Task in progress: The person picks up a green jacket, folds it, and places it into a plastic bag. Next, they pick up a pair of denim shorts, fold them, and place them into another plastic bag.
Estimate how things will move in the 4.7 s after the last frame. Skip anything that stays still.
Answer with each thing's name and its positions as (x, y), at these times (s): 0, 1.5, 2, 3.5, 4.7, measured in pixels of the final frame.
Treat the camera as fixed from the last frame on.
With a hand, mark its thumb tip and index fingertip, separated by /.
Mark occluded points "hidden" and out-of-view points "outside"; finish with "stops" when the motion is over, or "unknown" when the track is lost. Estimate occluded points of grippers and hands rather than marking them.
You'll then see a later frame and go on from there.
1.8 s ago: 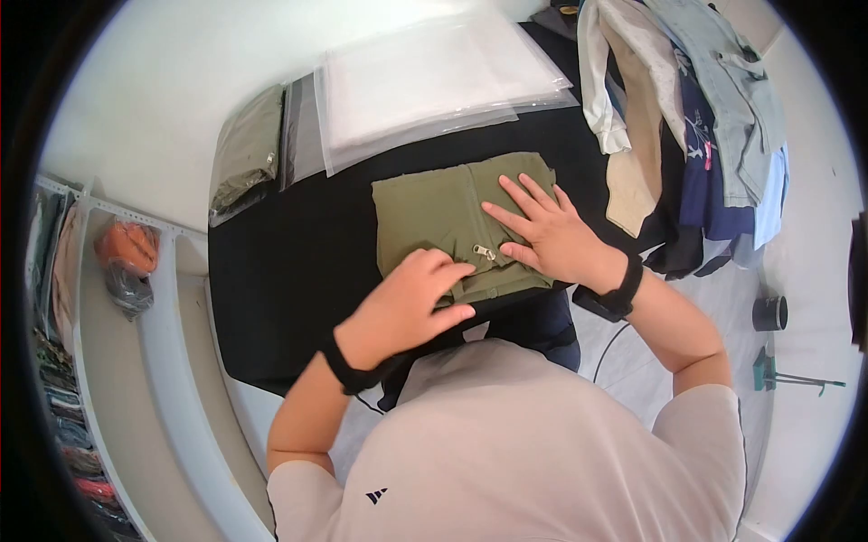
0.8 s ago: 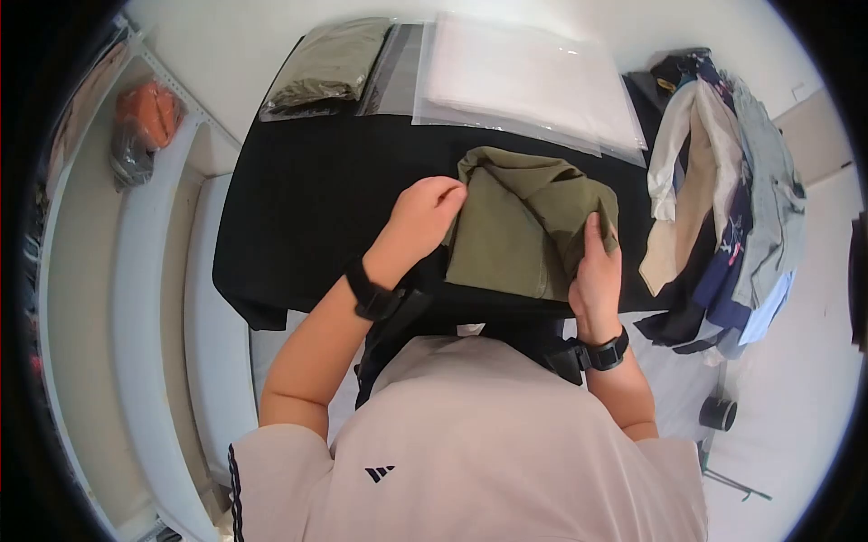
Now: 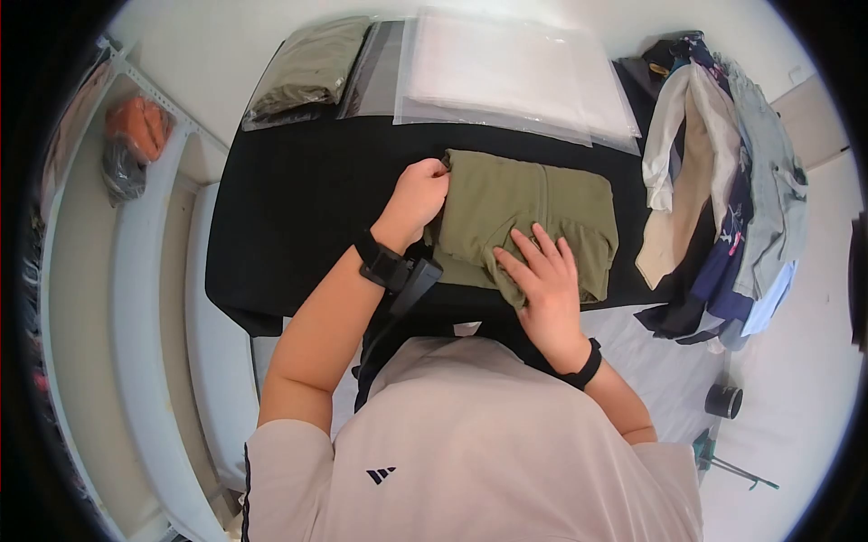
olive green zip jacket: (526, 224) (527, 232) (529, 232) (534, 240) (570, 241)
right hand: (526, 285)/(504, 251) (603, 203)/(608, 210) (611, 184)/(612, 187) (567, 315)/(525, 305) (605, 247)/(591, 238)

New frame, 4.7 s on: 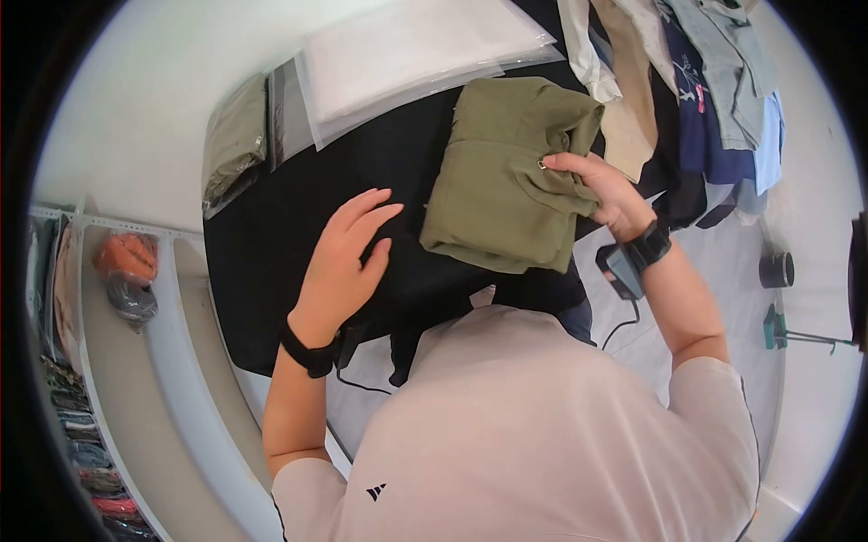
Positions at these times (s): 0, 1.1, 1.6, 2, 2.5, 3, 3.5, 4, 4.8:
olive green zip jacket: (513, 173) (613, 146) (655, 154) (664, 170) (587, 191) (529, 227) (507, 172) (500, 155) (452, 157)
clear plastic bag: (290, 112) (295, 96) (465, 117) (429, 138) (414, 148) (407, 119) (401, 121) (400, 126) (395, 150)
left hand: (382, 243)/(398, 206) (331, 128)/(329, 135) (401, 157)/(397, 130) (446, 240)/(453, 199) (410, 229)/(432, 192) (387, 201)/(400, 133) (413, 211)/(422, 151) (416, 211)/(437, 156) (530, 264)/(512, 215)
right hand: (548, 162)/(535, 161) (643, 186)/(634, 156) (679, 197)/(671, 168) (692, 212)/(676, 189) (636, 212)/(614, 184) (575, 222)/(543, 198) (550, 164)/(532, 160) (526, 162)/(517, 147) (496, 164)/(473, 160)

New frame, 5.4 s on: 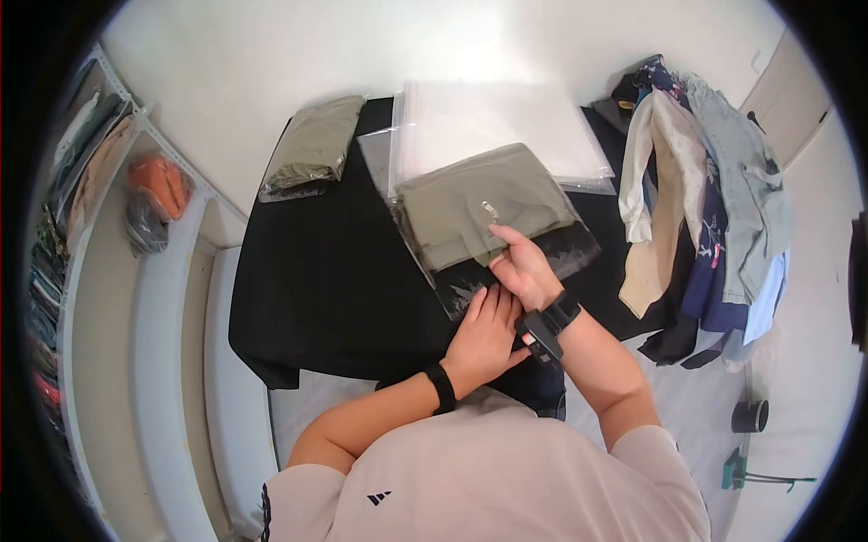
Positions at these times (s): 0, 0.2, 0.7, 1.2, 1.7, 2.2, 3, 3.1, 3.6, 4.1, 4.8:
olive green zip jacket: (481, 206) (496, 212) (471, 165) (462, 154) (457, 157) (458, 161) (468, 158) (477, 155) (485, 243) (485, 243) (488, 253)
clear plastic bag: (477, 220) (503, 238) (489, 210) (486, 205) (478, 206) (479, 227) (476, 206) (480, 208) (479, 299) (484, 302) (488, 248)
left hand: (525, 350)/(518, 297) (521, 352)/(512, 304) (522, 351)/(512, 311) (522, 350)/(514, 312) (518, 351)/(514, 314) (363, 210)/(365, 219) (401, 176)/(393, 181) (403, 172)/(395, 179) (369, 298)/(374, 276) (389, 312)/(404, 296) (390, 265)/(399, 293)
right hand: (492, 225)/(484, 221) (504, 229)/(495, 226) (473, 178)/(466, 177) (469, 169)/(464, 170) (466, 172)/(457, 170) (572, 179)/(573, 199) (544, 176)/(537, 165) (554, 174)/(547, 160) (585, 316)/(581, 296) (568, 317)/(562, 306) (579, 279)/(566, 300)

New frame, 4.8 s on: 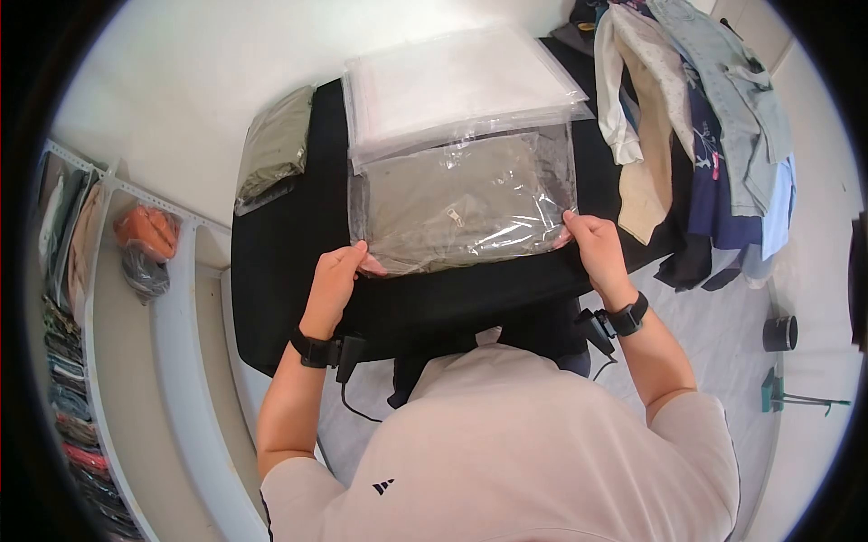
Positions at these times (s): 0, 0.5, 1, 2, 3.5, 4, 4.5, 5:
olive green zip jacket: (461, 206) (458, 202) (453, 195) (446, 190) (453, 181) (452, 181) (448, 182) (455, 179)
clear plastic bag: (461, 201) (458, 200) (453, 193) (447, 190) (454, 182) (453, 180) (449, 179) (456, 178)
left hand: (362, 243)/(380, 268) (360, 246)/(372, 267) (438, 236)/(448, 198) (436, 230)/(441, 184) (441, 207)/(449, 163) (439, 204)/(448, 161) (389, 252)/(393, 215) (384, 227)/(386, 213)
right hand: (567, 214)/(558, 238) (470, 232)/(466, 195) (475, 203)/(475, 169) (476, 212)/(465, 178) (484, 185)/(470, 156) (491, 186)/(470, 152) (545, 224)/(522, 188) (552, 238)/(531, 188)

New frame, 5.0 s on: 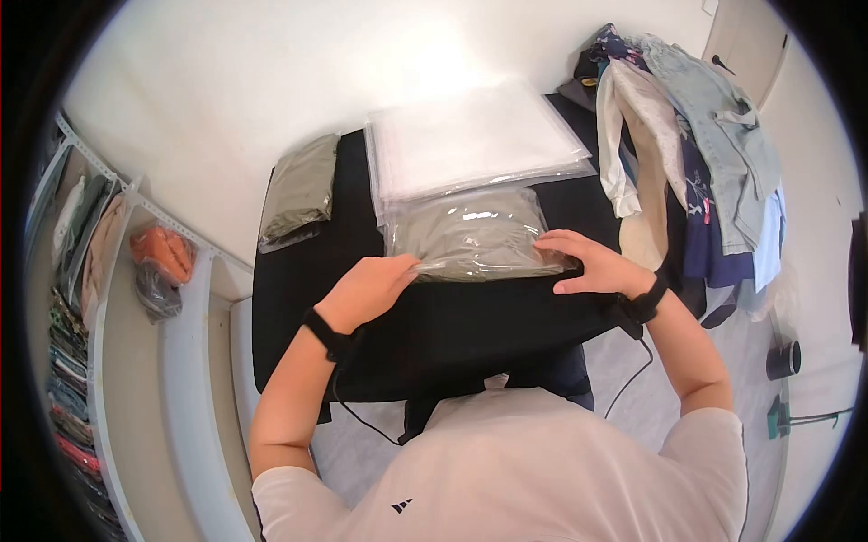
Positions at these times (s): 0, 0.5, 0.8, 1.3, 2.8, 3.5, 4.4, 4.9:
olive green zip jacket: (475, 236) (457, 234) (456, 232) (475, 259) (482, 269) (484, 271) (480, 270) (321, 165)
clear plastic bag: (475, 234) (457, 233) (456, 230) (475, 259) (482, 269) (484, 271) (480, 270) (321, 165)
left hand: (411, 277)/(413, 264) (355, 235)/(368, 218) (392, 272)/(393, 261) (396, 269)/(397, 286) (412, 277)/(425, 281) (414, 278)/(425, 282) (421, 279)/(431, 277) (269, 198)/(271, 185)
right hand: (559, 288)/(540, 244) (533, 237)/(522, 217) (531, 241)/(521, 227) (557, 241)/(559, 253) (556, 218)/(556, 228) (564, 239)/(566, 254) (610, 256)/(602, 273) (612, 258)/(603, 273)

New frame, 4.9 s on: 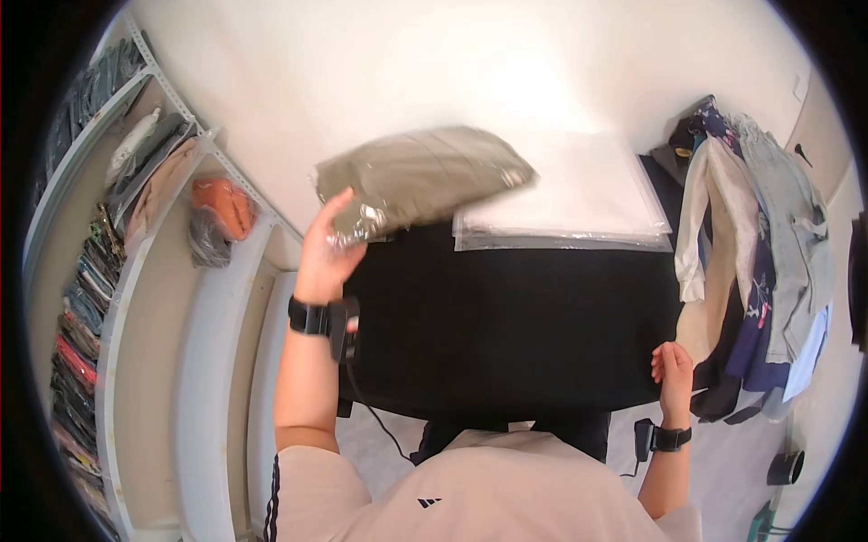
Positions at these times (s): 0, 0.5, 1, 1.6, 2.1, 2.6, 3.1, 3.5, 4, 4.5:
olive green zip jacket: (418, 179) (374, 175) (380, 178) (389, 172) stops
clear plastic bag: (418, 179) (374, 175) (380, 178) (389, 172) stops
light blue denim shorts: (789, 237) (789, 237) (789, 237) (789, 237) (789, 237) (801, 226) (820, 171) (732, 235) (616, 311) (658, 251)
left hand: (360, 201)/(362, 186) (357, 192)/(362, 196) (370, 192)/(377, 200) (373, 198)/(382, 199) (397, 231)/(403, 235) (414, 248)/(418, 243) (415, 246)/(418, 242) (434, 244)/(438, 240) (588, 390)/(595, 294) (550, 323)/(589, 330)
right hand: (668, 343)/(656, 355) (671, 345)/(659, 357) (665, 346)/(655, 356) (665, 345)/(654, 357) (662, 342)/(651, 354) (765, 189)/(772, 181) unknown

